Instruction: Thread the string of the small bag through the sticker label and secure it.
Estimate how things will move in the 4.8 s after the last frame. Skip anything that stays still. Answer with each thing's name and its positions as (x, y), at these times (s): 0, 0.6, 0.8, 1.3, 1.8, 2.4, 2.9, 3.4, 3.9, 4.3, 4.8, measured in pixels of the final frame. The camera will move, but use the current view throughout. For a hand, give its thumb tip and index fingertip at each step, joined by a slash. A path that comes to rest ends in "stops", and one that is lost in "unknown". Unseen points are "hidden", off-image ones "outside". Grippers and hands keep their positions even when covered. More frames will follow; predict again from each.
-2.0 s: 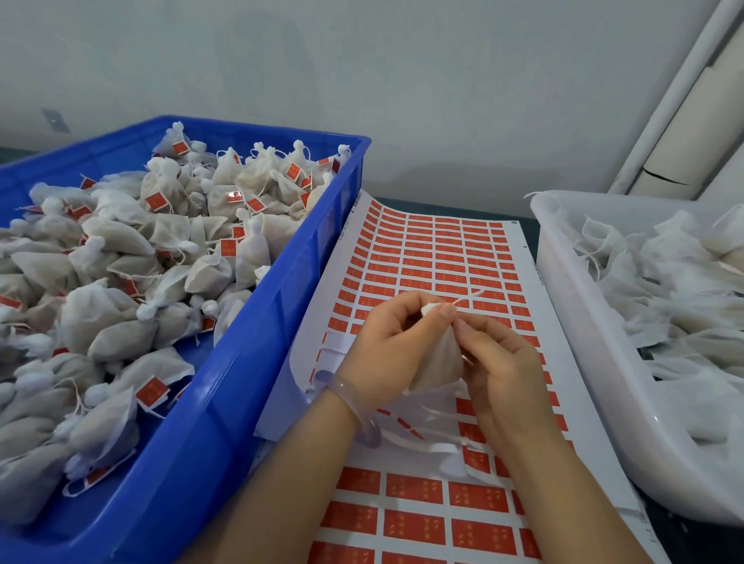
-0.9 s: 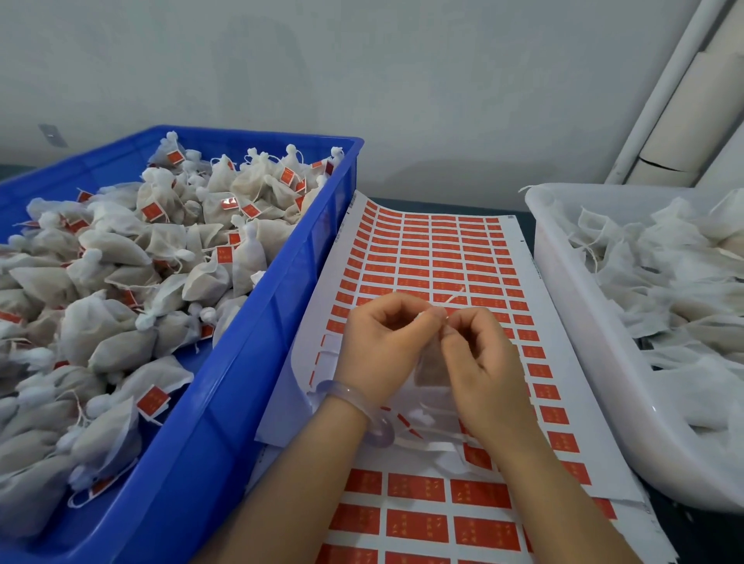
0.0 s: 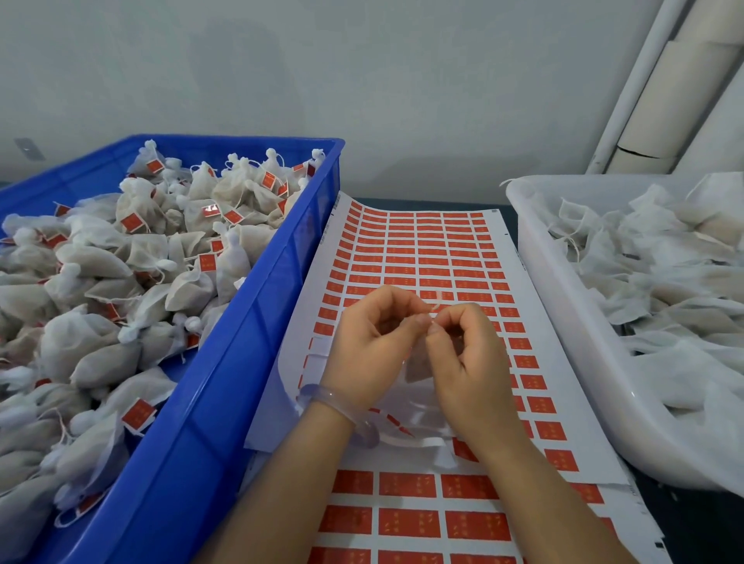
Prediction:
white drawstring bag: (418, 361) (421, 364) (410, 347) (430, 346) (421, 361) (422, 358) (429, 357) (434, 359) (430, 355) (431, 359) (425, 350)
left hand: (426, 313)/(437, 311) (420, 304)/(433, 318) (416, 313)/(441, 334) (417, 306)/(437, 320) (422, 310)/(440, 330) (420, 307)/(429, 320) (415, 307)/(431, 308) (447, 338)/(443, 329) (437, 360)/(434, 318) (435, 359)/(427, 312) (443, 354)/(433, 327)
right hand: (425, 323)/(424, 332) (423, 316)/(426, 320) (416, 321)/(418, 321) (419, 322)/(424, 306) (426, 327)/(431, 332) (438, 321)/(435, 316) (426, 318)/(416, 305) (447, 302)/(432, 300) (432, 318)/(422, 300) (425, 314)/(424, 297) (431, 312)/(416, 306)

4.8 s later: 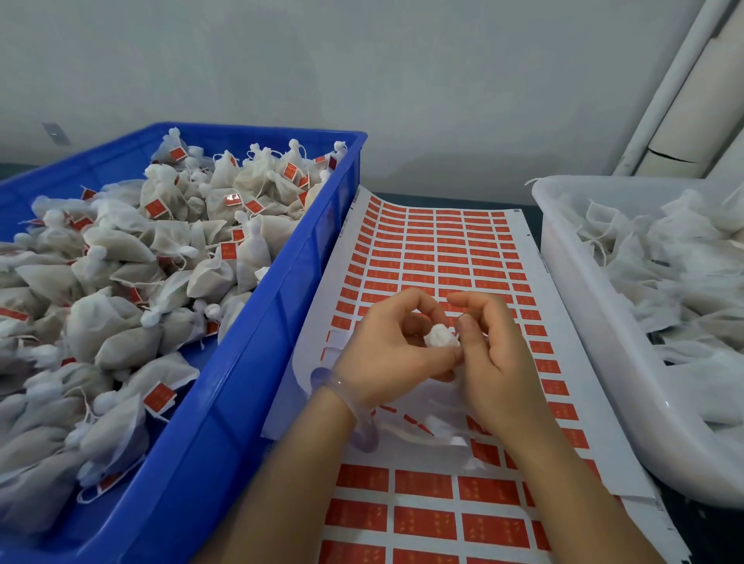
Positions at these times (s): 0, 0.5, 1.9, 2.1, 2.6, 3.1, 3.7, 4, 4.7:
white drawstring bag: (446, 349) (454, 354) (461, 371) (465, 372) (443, 365) (444, 362) (448, 368) (456, 378) (451, 368)
left hand: (465, 353)/(456, 326) (467, 358)/(458, 323) (453, 333)/(460, 318) (454, 334)/(461, 320) (463, 358)/(459, 346) (453, 356)/(465, 343) (464, 327)/(467, 329) (469, 338)/(470, 331) (439, 331)/(445, 335)
right hand: (455, 310)/(440, 303) (454, 309)/(446, 296) (454, 307)/(454, 294) (463, 303)/(464, 292) (456, 314)/(446, 306) (449, 311)/(441, 296) (473, 299)/(491, 278) (480, 302)/(483, 285) (453, 312)/(454, 299)

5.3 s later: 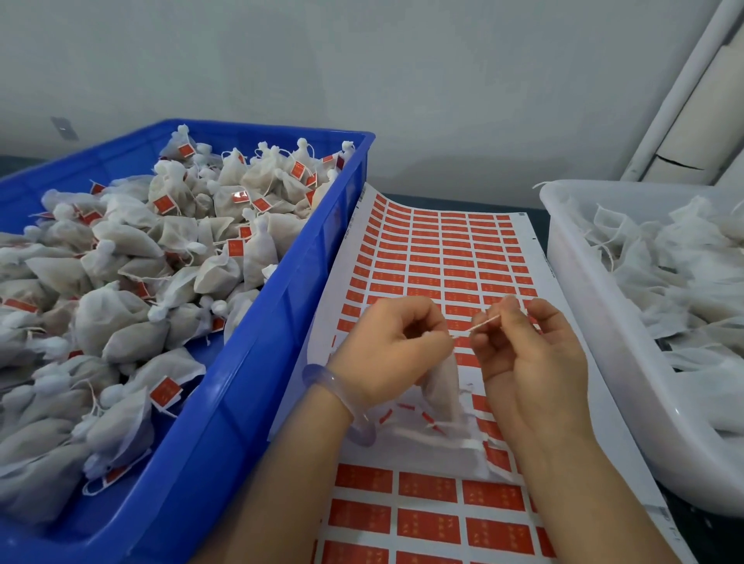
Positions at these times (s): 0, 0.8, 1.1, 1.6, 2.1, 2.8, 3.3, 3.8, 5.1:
white drawstring bag: (442, 381) (433, 339) (441, 330) (447, 381) (454, 378) (370, 269) (375, 292) hidden (413, 340)
left hand: (446, 339)/(455, 347) (441, 300)/(448, 309) (437, 290)/(446, 300) (467, 326)/(477, 332) (453, 319)/(466, 338) (364, 266)/(377, 269) (393, 267)/(400, 272) (386, 280)/(393, 287) (427, 331)/(432, 323)
right hand: (502, 297)/(514, 295) (441, 321)/(449, 283) (442, 321)/(437, 302) (462, 315)/(457, 324) (481, 301)/(476, 311) (468, 341)/(463, 321) (417, 358)/(434, 337) (427, 338)/(420, 343) (423, 346)/(442, 310)

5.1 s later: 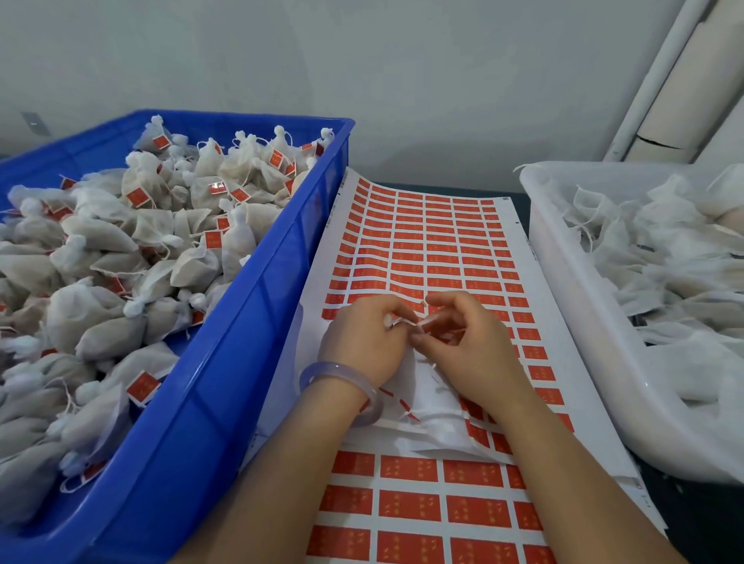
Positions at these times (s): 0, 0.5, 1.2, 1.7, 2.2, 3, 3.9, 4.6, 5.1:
white drawstring bag: (395, 326) (399, 323) (405, 320) (404, 323) (404, 325) (391, 349) (422, 373) (426, 381) (426, 381)
red sticker label: hidden hidden (424, 324) (423, 323) (429, 325) (479, 291) (468, 285) (432, 305) (430, 305)
left hand: (409, 316)/(414, 309) (410, 318)/(413, 310) (417, 311)/(415, 309) (424, 318)/(419, 310) (426, 324)/(419, 315) (402, 292)/(427, 295) (434, 318)/(449, 279) (444, 336)/(464, 279) (446, 338)/(467, 278)
right hand: (405, 331)/(422, 294) (410, 324)/(416, 290) (429, 328)/(428, 294) (420, 309)/(432, 291) (428, 313)/(444, 288) (492, 279)/(510, 272) (481, 276)/(487, 247) (435, 297)/(474, 263) (434, 297)/(474, 256)

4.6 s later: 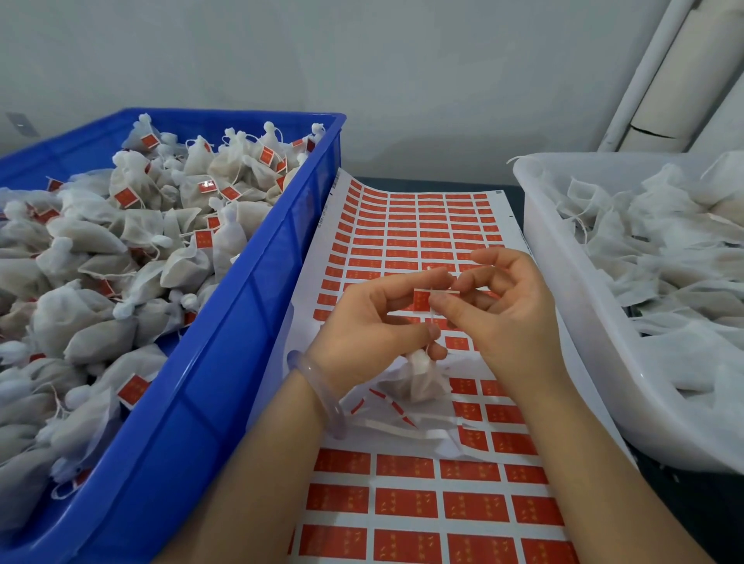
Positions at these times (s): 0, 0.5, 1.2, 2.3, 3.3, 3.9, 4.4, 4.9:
red sticker label: (425, 300) (424, 300) (425, 301) (422, 286) (436, 284) (430, 287) stops
left hand: (438, 332)/(457, 273) (440, 334)/(460, 273) (441, 332)/(460, 273) (426, 285)/(438, 292) (429, 286)/(434, 267) (428, 284)/(436, 272) stops
right hand: (428, 292)/(467, 257) (428, 292)/(467, 250) (430, 293)/(465, 249) (439, 292)/(466, 240) (439, 287)/(466, 243) (438, 282)/(479, 233) (436, 279)/(475, 234) (436, 283)/(439, 285)

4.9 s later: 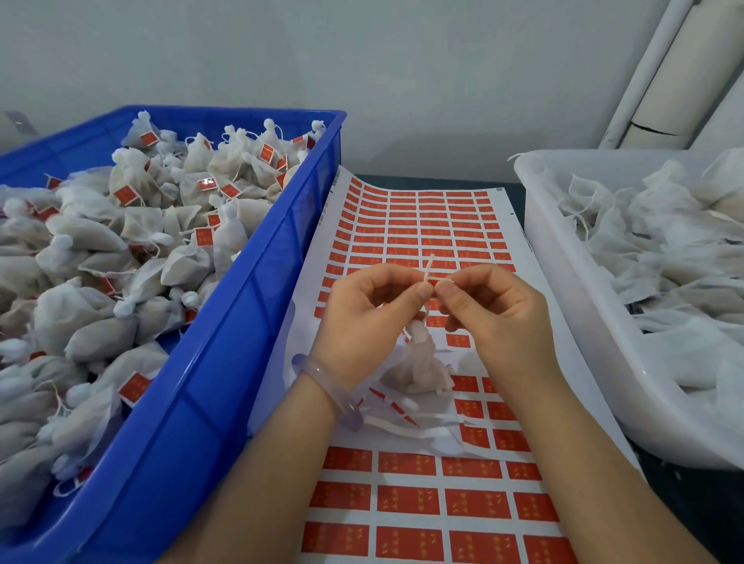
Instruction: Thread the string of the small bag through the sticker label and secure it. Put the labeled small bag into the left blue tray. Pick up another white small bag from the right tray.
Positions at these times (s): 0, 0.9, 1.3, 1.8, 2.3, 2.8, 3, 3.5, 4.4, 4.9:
white drawstring bag: (417, 363) (420, 340) (405, 271) (196, 208) stops
red sticker label: (431, 285) (401, 265) (414, 247) (154, 199) stops
white drawstring bag: hidden hidden hidden hidden hidden hidden hidden (604, 265) (470, 230) (409, 310)
left hand: (431, 281)/(439, 273) (381, 253)/(385, 253) (320, 240)/(341, 244) (387, 254)/(393, 255) (392, 259)/(393, 257) (390, 260)/(392, 258) (390, 262)/(393, 258) (387, 263)/(390, 260) (392, 238)/(412, 234) (425, 273)/(433, 272)
right hand: (438, 280)/(441, 282) (397, 312)/(401, 307) (394, 240)/(405, 236) (356, 141)/(366, 121) (579, 256)/(571, 248) (582, 258)/(568, 254) (585, 263)/(575, 254) (621, 257)/(593, 256) (481, 159)/(481, 171) (448, 256)/(434, 263)

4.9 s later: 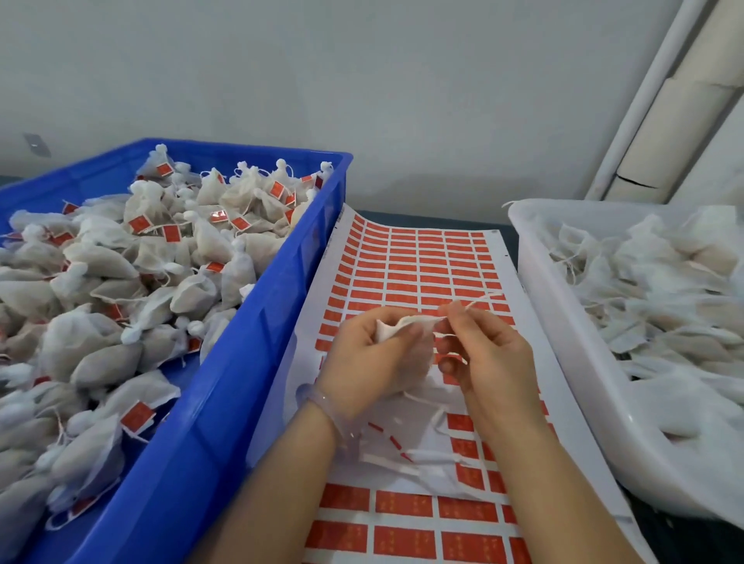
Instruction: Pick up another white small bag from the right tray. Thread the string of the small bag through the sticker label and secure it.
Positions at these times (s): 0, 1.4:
left hand: (426, 314)/(433, 313) (398, 298)/(406, 300)
right hand: (447, 299)/(434, 305) (463, 308)/(442, 326)

